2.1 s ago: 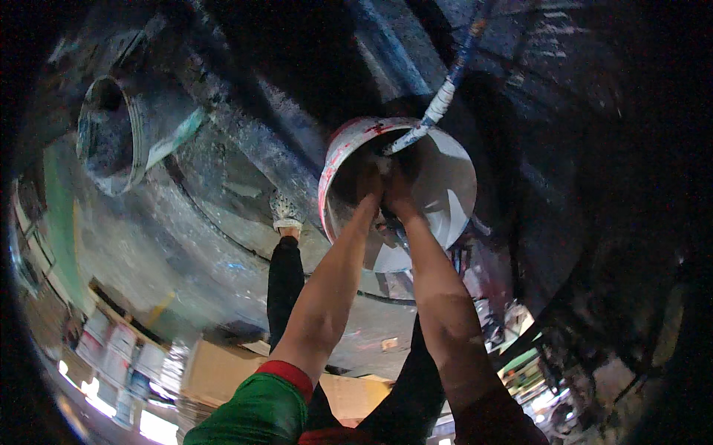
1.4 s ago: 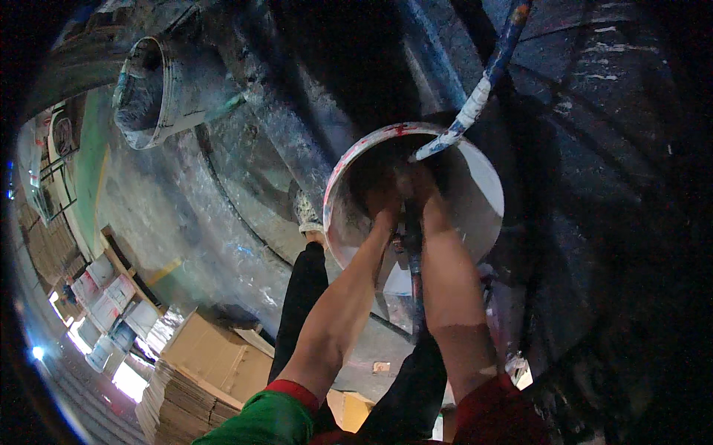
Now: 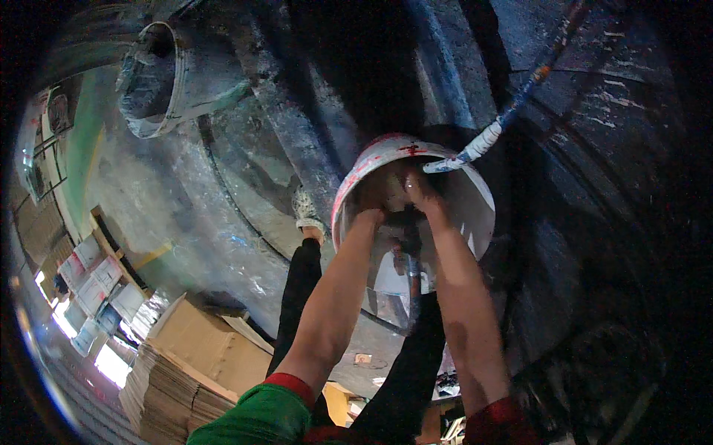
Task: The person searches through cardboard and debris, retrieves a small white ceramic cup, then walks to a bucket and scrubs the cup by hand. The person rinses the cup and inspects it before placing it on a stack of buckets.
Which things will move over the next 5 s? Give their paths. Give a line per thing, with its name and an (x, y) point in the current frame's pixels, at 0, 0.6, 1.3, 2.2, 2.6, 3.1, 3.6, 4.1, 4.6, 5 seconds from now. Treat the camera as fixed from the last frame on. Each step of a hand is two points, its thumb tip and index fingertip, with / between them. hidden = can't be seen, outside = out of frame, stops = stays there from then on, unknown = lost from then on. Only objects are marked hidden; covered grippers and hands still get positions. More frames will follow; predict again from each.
left hand: (383, 173)/(374, 169) (392, 169)/(377, 165) (372, 179)/(365, 174) (398, 187)/(390, 169) (393, 189)/(385, 172) (386, 196)/(369, 177) (403, 223)/(398, 208) (403, 187)/(396, 177) (377, 184)/(368, 180) (390, 176)/(375, 166)
right hand: (403, 179)/(402, 162) (388, 186)/(387, 169) (382, 190)/(380, 173) (384, 193)/(385, 174) (387, 192)/(384, 179) (390, 194)/(392, 177) (400, 195)/(404, 190) (393, 194)/(399, 174) (396, 191)/(401, 168) (391, 206)/(393, 185)

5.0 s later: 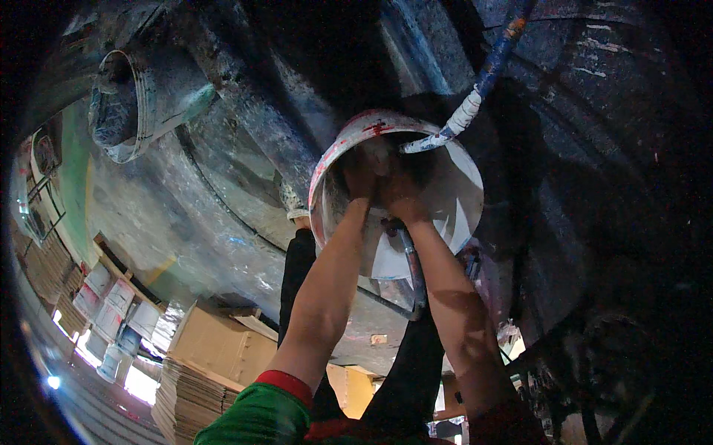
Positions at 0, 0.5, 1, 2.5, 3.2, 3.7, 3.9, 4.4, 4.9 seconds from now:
small white ceramic cup with pig print: (379, 157) (378, 164) (385, 165) (385, 165) (393, 165) (386, 164) (382, 158) (375, 160) (383, 158)
left hand: (374, 155)/(358, 146) (361, 160)/(352, 152) (387, 161)/(378, 150) (374, 153)/(365, 143) (387, 149)/(382, 144) (367, 156)/(384, 148) (367, 156)/(381, 151) (379, 147)/(363, 141) (388, 158)/(373, 138)
right hand: (378, 185)/(377, 163) (380, 193)/(379, 177) (385, 165)/(393, 157) (377, 184)/(377, 176) (389, 170)/(389, 161) (386, 169)/(387, 163) (378, 170)/(380, 164) (376, 194)/(371, 173) (379, 190)/(376, 173)

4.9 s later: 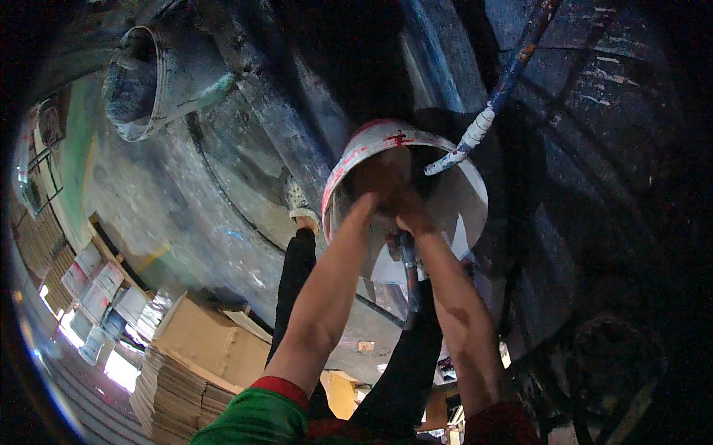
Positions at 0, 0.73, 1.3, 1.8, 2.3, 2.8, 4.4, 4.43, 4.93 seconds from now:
left hand: (397, 167)/(384, 146) (392, 163)/(383, 151) (392, 161)/(393, 154) (387, 160)/(395, 157) (381, 163)/(379, 154) (384, 168)/(376, 167) (361, 163)/(368, 160) (363, 162)/(369, 159) (385, 154)/(374, 149)
right hand: (385, 197)/(384, 181) (395, 194)/(396, 181) (396, 174)/(396, 164) (395, 167)/(395, 160) (413, 181)/(407, 167) (388, 168)/(404, 163) (384, 151)/(385, 139) (384, 151)/(386, 138) (383, 160)/(385, 146)

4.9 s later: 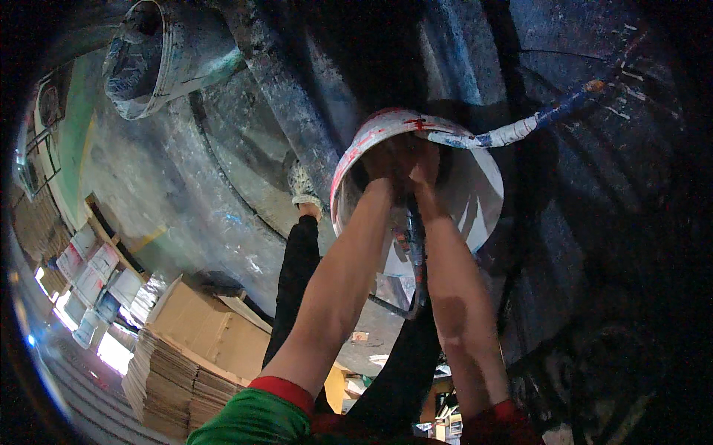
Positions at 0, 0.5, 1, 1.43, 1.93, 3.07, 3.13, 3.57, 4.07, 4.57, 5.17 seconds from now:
small white ceramic cup with pig print: (401, 159) (399, 156) (395, 160) (410, 159) (427, 163) (401, 181) (398, 183) (346, 218) (72, 332) hidden hidden
left hand: (397, 143)/(384, 137) (382, 141)/(392, 141) (385, 160)/(382, 153) (413, 171)/(405, 156) (414, 175)/(414, 174) (392, 205)/(402, 160) (391, 207)/(400, 162) (321, 223)/(313, 183) (87, 361)/(72, 304) unknown
right hand: (394, 149)/(397, 135) (393, 155)/(391, 140) (383, 179)/(387, 181) (408, 178)/(408, 165) (410, 178)/(410, 157) (419, 245)/(429, 227) (421, 243)/(430, 225) (418, 229)/(416, 207) (293, 353)/(325, 290) unknown

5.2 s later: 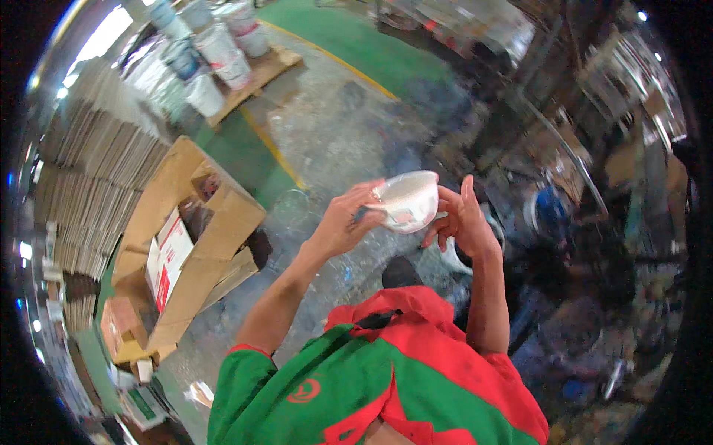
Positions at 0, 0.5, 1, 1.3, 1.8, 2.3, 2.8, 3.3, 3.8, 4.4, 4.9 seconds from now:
small white ceramic cup with pig print: (407, 201) (350, 83) (269, 67) (239, 48) (241, 25) (255, 5) outside outside outside outside outside
left hand: (387, 217)/(379, 210) (312, 89)/(326, 106) (239, 75)/(257, 67) (215, 57)/(239, 43) (226, 33)/(239, 30) (242, 7)/(249, 9) outside/(276, 0) (284, 15)/(287, 20) (289, 30)/(289, 35) (314, 2)/(317, 3) outside
right hand: (462, 178)/(422, 188) (376, 70)/(361, 74) (274, 73)/(277, 43) (252, 29)/(251, 32) (249, 9)/(246, 12) outside/(255, 1) outside outside outside outside outside

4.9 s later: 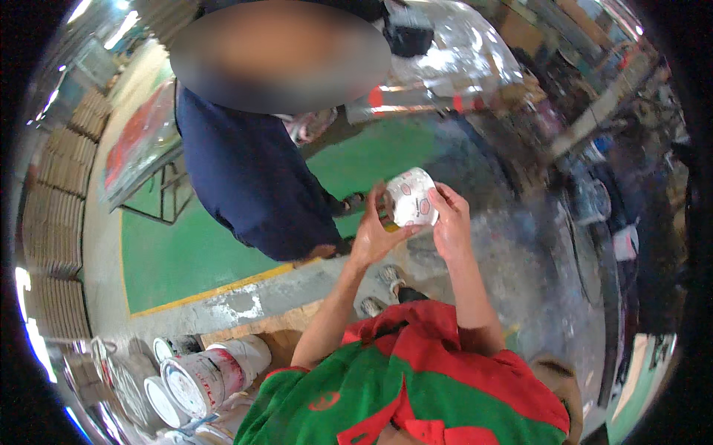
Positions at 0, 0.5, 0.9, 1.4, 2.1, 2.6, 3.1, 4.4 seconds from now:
small white ceramic cup with pig print: (411, 198) (444, 221) (499, 240) (537, 262) (559, 280) (565, 287) (553, 282) (546, 276)
left hand: (417, 230)/(381, 183) (443, 230)/(424, 207) (462, 219)/(497, 228) (509, 243)/(528, 243) (551, 297)/(553, 251) (558, 309)/(562, 253) (541, 274)/(543, 257) (533, 244)/(522, 263)
right hand: (432, 190)/(424, 183) (471, 246)/(464, 229) (492, 282)/(493, 268) (527, 297)/(533, 287) (546, 305)/(553, 281) (582, 300)/(574, 280) (576, 294)/(569, 272) (556, 294)/(563, 255)

